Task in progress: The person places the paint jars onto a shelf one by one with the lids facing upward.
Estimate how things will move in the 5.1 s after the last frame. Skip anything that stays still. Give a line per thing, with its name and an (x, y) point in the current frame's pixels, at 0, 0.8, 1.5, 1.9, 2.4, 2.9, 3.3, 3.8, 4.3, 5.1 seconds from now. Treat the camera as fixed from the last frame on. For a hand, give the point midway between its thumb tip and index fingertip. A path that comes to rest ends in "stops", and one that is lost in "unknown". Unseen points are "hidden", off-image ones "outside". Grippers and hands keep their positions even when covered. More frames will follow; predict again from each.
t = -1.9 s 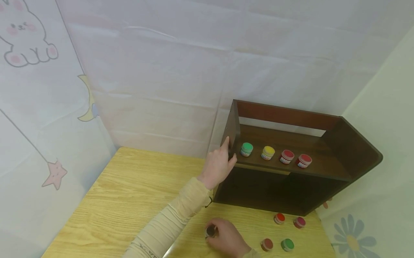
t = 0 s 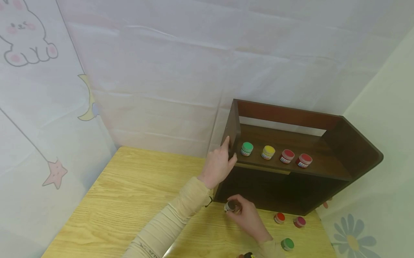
paint jar with dark gray lid: (231, 206) (241, 201) (255, 199) (265, 199) (272, 196) (284, 193) (293, 191) (319, 185) (334, 177) (328, 164)
right hand: (231, 207) (242, 201) (254, 199) (264, 197) (273, 195) (287, 191) (296, 190) (323, 182) (339, 173) (334, 161)

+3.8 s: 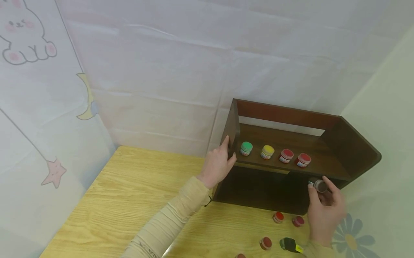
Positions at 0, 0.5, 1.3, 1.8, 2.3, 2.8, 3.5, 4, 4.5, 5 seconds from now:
paint jar with dark gray lid: (318, 185) (332, 176) (327, 164) (322, 163) stops
right hand: (322, 182) (337, 172) (332, 161) (328, 161) (326, 161) (325, 161) (332, 161) (339, 161) (340, 165) (322, 176)

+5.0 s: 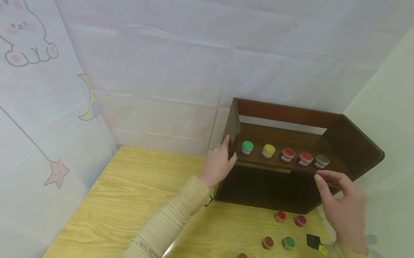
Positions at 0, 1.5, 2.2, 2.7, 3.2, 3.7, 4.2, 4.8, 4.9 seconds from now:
paint jar with brown lid: (242, 256) (242, 256) (242, 256) (242, 256) (242, 256) (241, 254) (243, 238) (247, 214) (248, 211)
right hand: (323, 175) (261, 217) (245, 247) (241, 254) (241, 257) outside (244, 246) (248, 215) (249, 212)

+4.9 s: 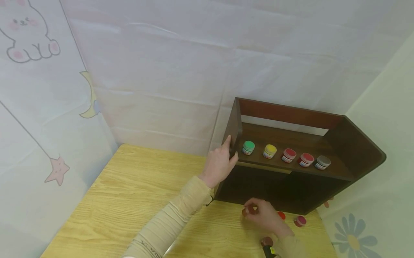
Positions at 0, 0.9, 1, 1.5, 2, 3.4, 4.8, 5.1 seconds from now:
paint jar with brown lid: (249, 211) (250, 195) (250, 195) (251, 191) (251, 185) (244, 180) (231, 192) (231, 193)
right hand: (249, 212) (251, 196) (251, 194) (253, 191) (253, 186) (243, 179) (233, 193) (231, 192)

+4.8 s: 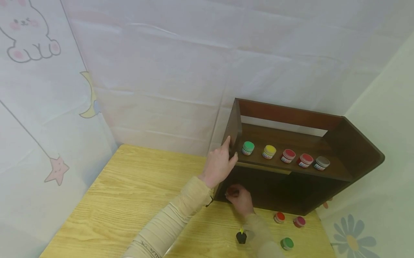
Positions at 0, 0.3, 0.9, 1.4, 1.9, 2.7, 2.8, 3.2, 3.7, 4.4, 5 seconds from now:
right hand: (232, 193) (231, 193) (229, 192) (231, 192) (240, 191) (262, 187) (265, 188) (275, 193) (280, 203) (279, 215) (276, 224)

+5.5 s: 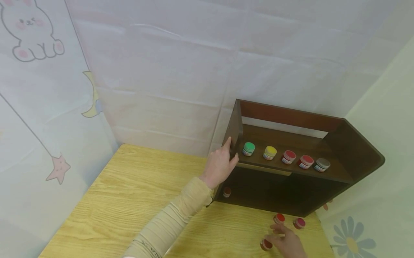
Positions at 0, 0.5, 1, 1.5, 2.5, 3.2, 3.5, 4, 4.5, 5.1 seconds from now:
paint jar with reddish-brown lid: (267, 244) (267, 244) (267, 244) (266, 242) (267, 224) (264, 211) (265, 207) (264, 205) (262, 201) (260, 199)
right hand: (272, 233) (268, 240) (265, 243) (264, 245) (268, 223) (265, 210) (266, 206) (264, 202) (264, 199) (261, 197)

